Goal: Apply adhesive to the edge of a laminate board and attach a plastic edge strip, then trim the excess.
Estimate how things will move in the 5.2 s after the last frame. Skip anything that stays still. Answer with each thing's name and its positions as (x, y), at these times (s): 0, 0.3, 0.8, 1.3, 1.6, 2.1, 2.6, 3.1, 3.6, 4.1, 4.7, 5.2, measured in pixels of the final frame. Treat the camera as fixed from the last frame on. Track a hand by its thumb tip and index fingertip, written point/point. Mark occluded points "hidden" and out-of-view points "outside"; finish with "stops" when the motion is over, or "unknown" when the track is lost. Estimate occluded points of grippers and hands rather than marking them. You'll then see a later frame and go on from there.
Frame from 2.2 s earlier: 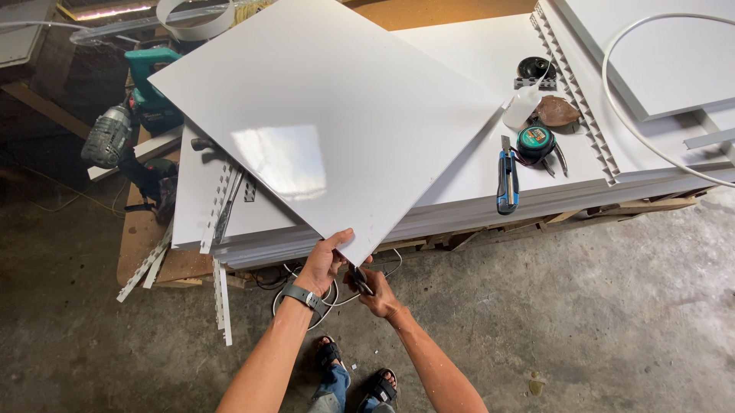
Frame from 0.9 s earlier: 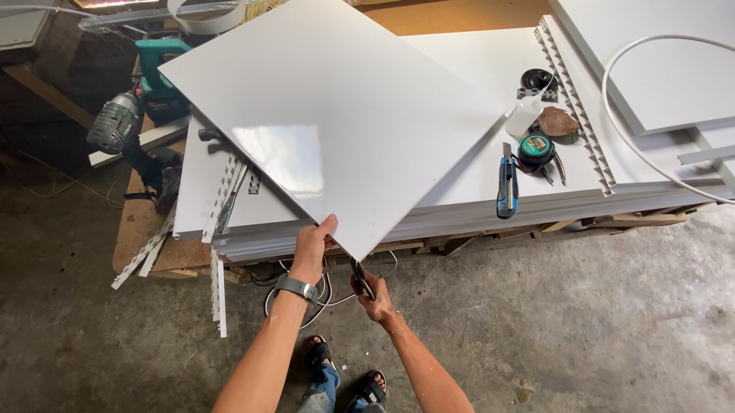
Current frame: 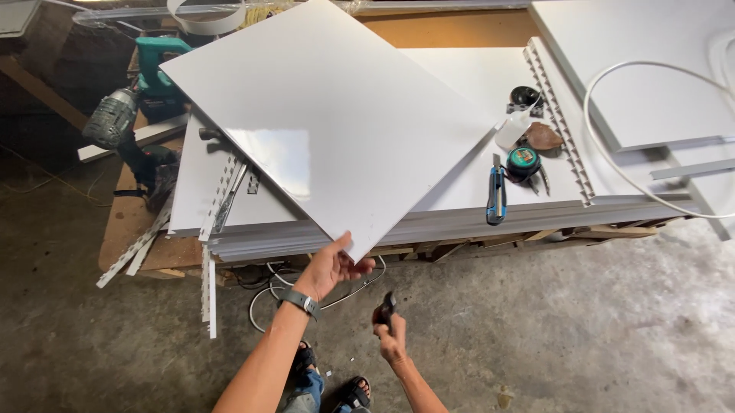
large glossy white laminate board: (330, 119) (316, 118) (306, 120) (302, 116) (303, 119) (291, 113) (293, 114) (299, 121) (296, 121) (284, 120) (281, 112) (274, 111)
dark metal snips: (387, 310) (448, 237) (459, 175) (464, 166) stops
blue and black utility knife: (496, 193) (496, 193) (496, 193) (496, 193) (479, 182) (349, 296) (323, 282) (327, 289) (342, 292) (321, 262) (308, 250) (316, 252)
left hand: (344, 232)/(358, 249) (348, 240)/(364, 264) (346, 239)/(351, 271) (348, 237)/(350, 268) (350, 236)/(353, 245) (336, 217)/(336, 224) (341, 217)/(342, 230) (340, 224)/(343, 223) (338, 220)/(339, 222) (334, 218)/(338, 220) (328, 212)/(333, 221) (324, 209)/(331, 219)
right hand: (374, 325)/(374, 323) (426, 264)/(442, 253) (436, 190)/(480, 182) (472, 181)/(505, 170) (485, 194)/(512, 184) (387, 308)/(385, 288) (373, 300)/(378, 279) (372, 304)/(377, 285) (383, 300)/(382, 286) (377, 264)/(363, 266) (366, 254)/(358, 255) (371, 257)/(365, 258)

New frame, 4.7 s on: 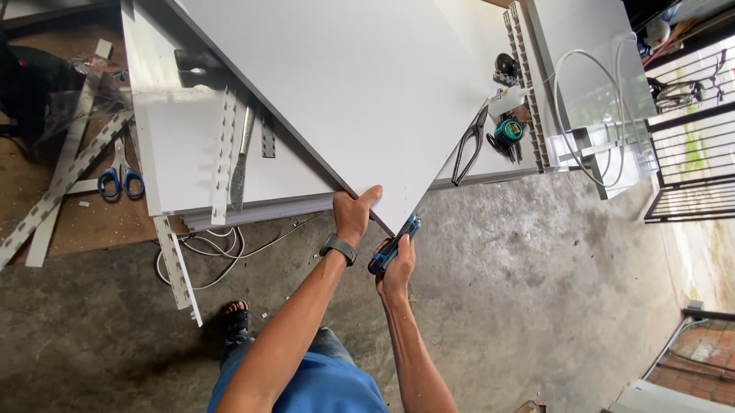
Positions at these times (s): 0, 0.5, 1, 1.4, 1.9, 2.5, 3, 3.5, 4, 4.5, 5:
large glossy white laminate board: (333, 48) (322, 41) (326, 46) (331, 45) (324, 49) (315, 47) (344, 45) (344, 43) (355, 39) (353, 40) (352, 47)
blue and black utility knife: (394, 245) (388, 241) (389, 239) (393, 243) (397, 245) (406, 252) (413, 291) (437, 278) (448, 287) (476, 283) (480, 273)
left hand: (379, 192)/(379, 200) (379, 189)/(380, 199) (377, 190)/(376, 208) (381, 191)/(379, 209) (381, 194)/(379, 205) (379, 203)/(391, 219) (383, 212)/(393, 222) (384, 211)/(397, 214) (386, 211)/(397, 212) (373, 209)/(375, 213) (377, 209)/(372, 206)
right hand: (407, 237)/(396, 235) (408, 238)/(397, 237) (406, 241)/(395, 240) (409, 242)/(398, 239) (407, 241)/(396, 241) (406, 251)/(397, 246) (402, 288)/(392, 291) (412, 285)/(407, 269) (417, 291)/(411, 275) (424, 286)/(421, 264) (423, 273)/(419, 250)

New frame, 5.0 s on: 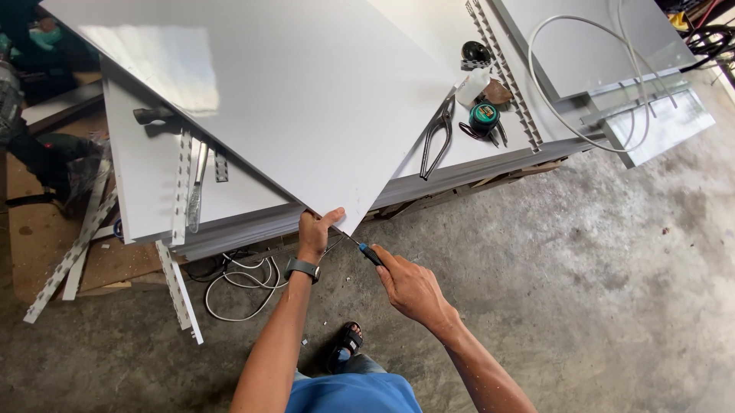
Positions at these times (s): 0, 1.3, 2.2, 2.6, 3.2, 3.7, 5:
large glossy white laminate board: (270, 69) (280, 84) (280, 85) (280, 87) (278, 87) (285, 87) (281, 75)
blue and black utility knife: (370, 254) (368, 272) (373, 257) (363, 249) (367, 255) (367, 255) (388, 264)
left hand: (341, 213)/(340, 211) (345, 217)/(335, 217) (351, 220)/(298, 170) (346, 217)/(300, 170) (346, 218)/(299, 170) (344, 218)/(296, 172) (340, 235)/(344, 215)
right hand: (379, 268)/(375, 245) (378, 287)/(373, 259) (382, 276)/(381, 249) (376, 272)/(377, 244) (377, 272)/(377, 246) (376, 271)/(375, 246) (393, 280)/(390, 260)

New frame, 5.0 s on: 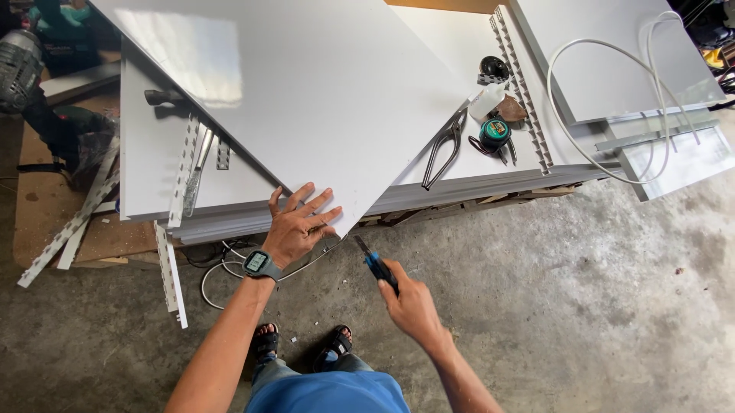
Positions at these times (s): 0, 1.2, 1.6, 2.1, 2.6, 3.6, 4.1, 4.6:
blue and black utility knife: (379, 268) (352, 251) (352, 249) (345, 245) (350, 245) stops
left hand: (335, 234)/(340, 216) (327, 220)/(334, 206) (325, 216)/(333, 204) (326, 216)/(333, 205) (317, 205)/(339, 189) (324, 190)/(341, 179) stops
right hand: (382, 285)/(382, 264) (374, 279)/(370, 247) (371, 276)/(368, 248) (366, 273)/(362, 244) (368, 270)/(366, 243) (372, 278)/(367, 244) (368, 274)/(364, 240) (369, 272)/(366, 240)

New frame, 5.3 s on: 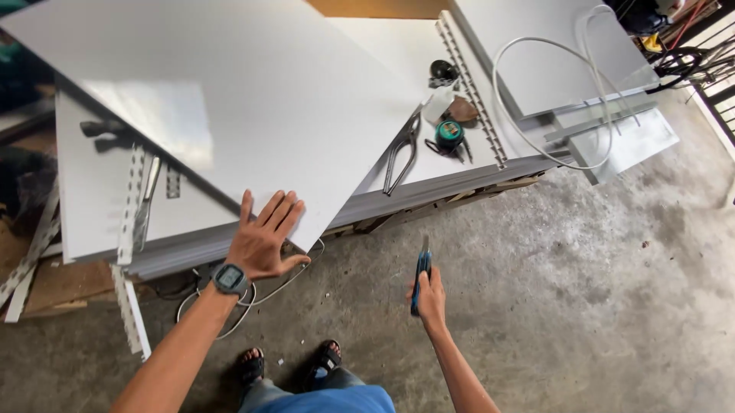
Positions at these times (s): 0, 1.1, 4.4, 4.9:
large glossy white laminate board: (235, 92) (254, 95) outside outside
blue and black utility knife: (420, 279) (425, 155) hidden hidden
left hand: (305, 268)/(304, 208) (309, 255)/(314, 220) unknown
right hand: (418, 274)/(420, 265) (376, 204)/(372, 189) outside outside

